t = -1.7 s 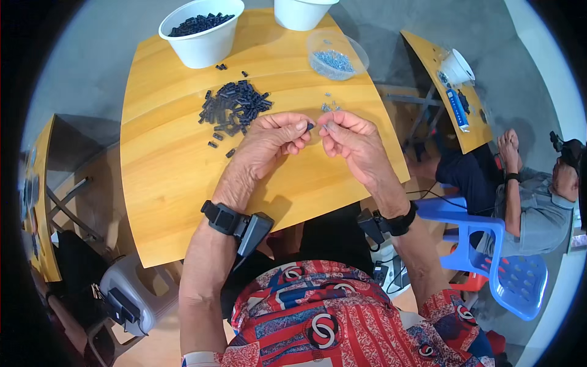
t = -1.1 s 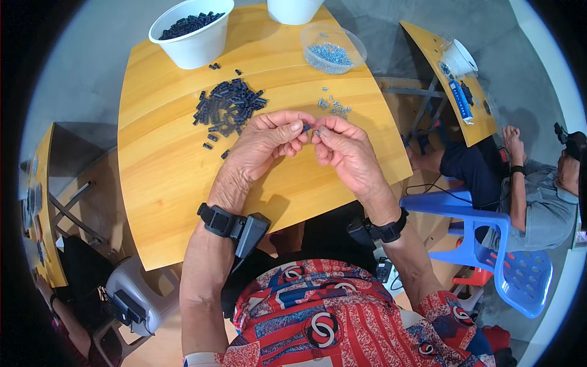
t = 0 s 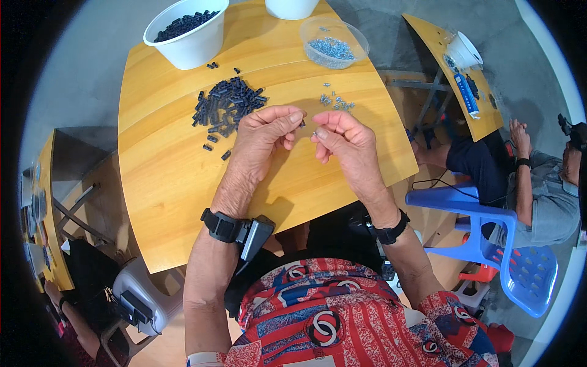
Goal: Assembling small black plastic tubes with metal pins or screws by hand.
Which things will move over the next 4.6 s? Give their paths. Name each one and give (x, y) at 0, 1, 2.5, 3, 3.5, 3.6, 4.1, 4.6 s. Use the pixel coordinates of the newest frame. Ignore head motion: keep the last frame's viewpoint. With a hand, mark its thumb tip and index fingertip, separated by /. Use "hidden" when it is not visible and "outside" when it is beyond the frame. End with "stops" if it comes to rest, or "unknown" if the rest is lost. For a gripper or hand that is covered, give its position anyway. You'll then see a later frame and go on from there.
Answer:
small black plastic tube: (303, 123) (317, 132) (316, 127) (309, 125) (315, 128) (316, 129) (317, 130) (305, 164)
left hand: (291, 117)/(297, 116) (309, 137)/(312, 133) (308, 131)/(312, 130) (304, 128)/(309, 128) (308, 133)/(312, 129) (309, 133)/(313, 130) (310, 135)/(315, 132) (300, 170)/(303, 167)
right hand: (319, 132)/(314, 125) (329, 126)/(323, 120) (329, 129)/(327, 122) (323, 132)/(316, 125) (324, 126)/(319, 127) (324, 126)/(320, 128) (324, 127)/(319, 130) (275, 114)/(271, 112)

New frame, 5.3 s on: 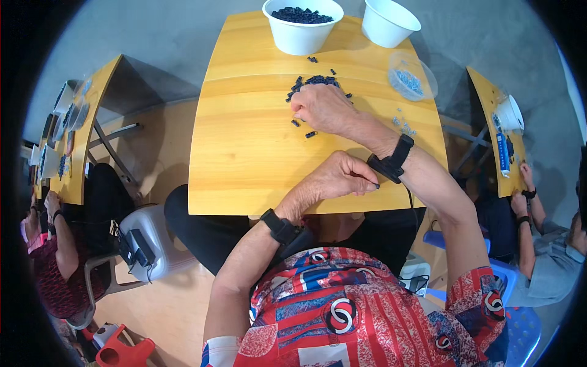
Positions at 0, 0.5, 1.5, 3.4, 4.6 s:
small black plastic tube: (377, 186) (377, 186) (367, 139) (360, 136) (364, 143)
small black plastic tube: (295, 123) (290, 123) (382, 129) (368, 130) (371, 136)
left hand: (372, 189)/(373, 187) (372, 190)/(374, 187) (360, 142)/(364, 140) (355, 139)/(357, 135) (359, 146)/(362, 143)
right hand: (298, 116)/(301, 114) (292, 124)/(298, 118) (380, 125)/(375, 124) (370, 130)/(368, 128) (371, 134)/(366, 134)

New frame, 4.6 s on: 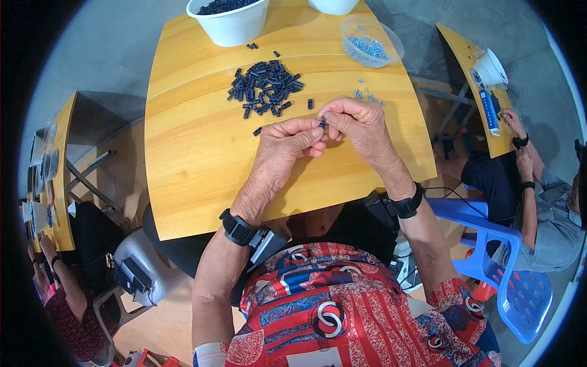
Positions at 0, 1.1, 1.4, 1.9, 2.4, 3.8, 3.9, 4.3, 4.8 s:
small black plastic tube: (322, 127) (317, 123) (319, 124) (320, 126) hidden (448, 123) (450, 122) hidden hidden
small black plastic tube: (324, 120) (318, 118) (320, 120) (321, 122) hidden (448, 121) (450, 120) hidden hidden
left hand: (316, 132)/(320, 127) (311, 127)/(315, 122) (310, 127)/(316, 122) (316, 130)/(324, 132) (318, 140)/(326, 144) (308, 142)/(312, 145) (294, 143)/(299, 145) (262, 145)/(263, 140) (261, 129)/(263, 125)
right hand: (326, 116)/(321, 117) (320, 136)/(321, 116) (323, 135)/(324, 116) (326, 139)/(326, 119) (327, 149)/(335, 145) (445, 131)/(446, 115) (449, 130)/(449, 116) (434, 139)/(432, 126) (343, 111)/(336, 104)

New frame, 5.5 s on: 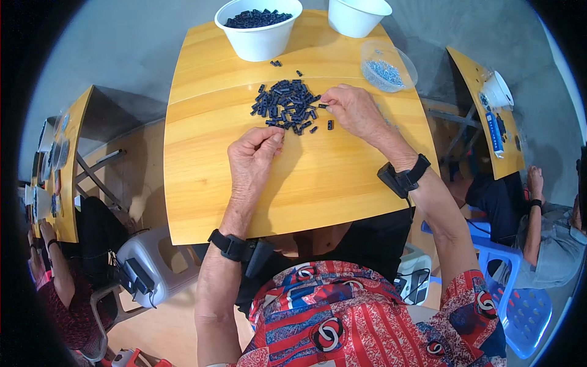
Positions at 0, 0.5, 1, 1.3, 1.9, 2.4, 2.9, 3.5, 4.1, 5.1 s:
small black plastic tube: (330, 125) (327, 127) (323, 144) (316, 149) (309, 153) (309, 153) (300, 148) (301, 152) stops
left hand: (277, 138)/(279, 134) (276, 139)/(279, 135) (277, 136)/(281, 134) (295, 147)/(297, 140) (307, 158)/(304, 151) (305, 160)/(304, 151) (298, 156)/(297, 150) (297, 160)/(296, 156) stops
right hand: (331, 105)/(327, 101) (329, 131)/(327, 124) (326, 148)/(331, 142) (316, 152)/(317, 150) (315, 157)/(313, 149) (315, 158)/(312, 148) (329, 131)/(325, 122) (365, 126)/(365, 120) (381, 117)/(380, 116) (367, 134)/(369, 130)

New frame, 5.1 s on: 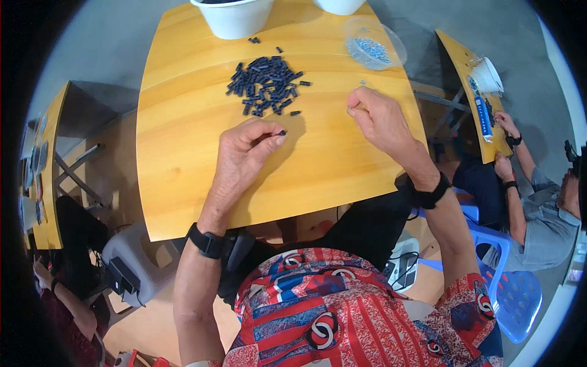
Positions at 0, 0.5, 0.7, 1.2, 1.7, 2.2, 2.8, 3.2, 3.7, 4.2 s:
small silver metal pin: (349, 109) (301, 141) (295, 139) (293, 139) (291, 140) (290, 138) (291, 134) (290, 135) hidden hidden
right hand: (352, 113)/(354, 109) (308, 141)/(302, 139) (303, 141)/(296, 134) (299, 138)/(289, 132) (298, 135)/(287, 130) (297, 135)/(284, 128) (295, 132)/(288, 122) (294, 135)/(282, 121) (290, 133)/(280, 128) (293, 132)/(285, 119)

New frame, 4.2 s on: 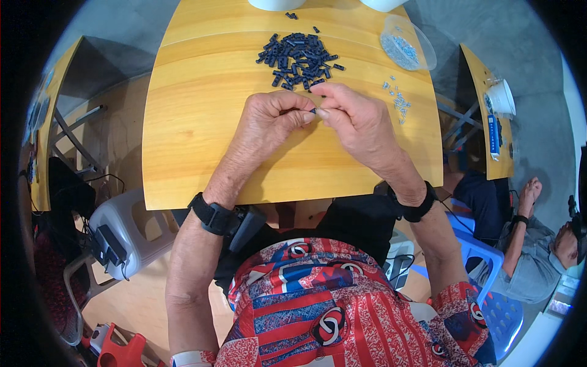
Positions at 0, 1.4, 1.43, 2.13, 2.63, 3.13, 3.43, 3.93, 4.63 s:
small black plastic tube: (327, 95) (327, 95) (327, 95) (327, 95) (328, 100) (324, 99) (324, 97) (315, 96) (314, 99)
right hand: (327, 113)/(321, 98) (330, 120)/(324, 112) (330, 122)/(325, 114) (338, 99)/(336, 92) (328, 98)/(321, 96) (328, 93)/(316, 93) (329, 90)/(317, 92) (321, 92)/(312, 91) (317, 97)/(314, 94)

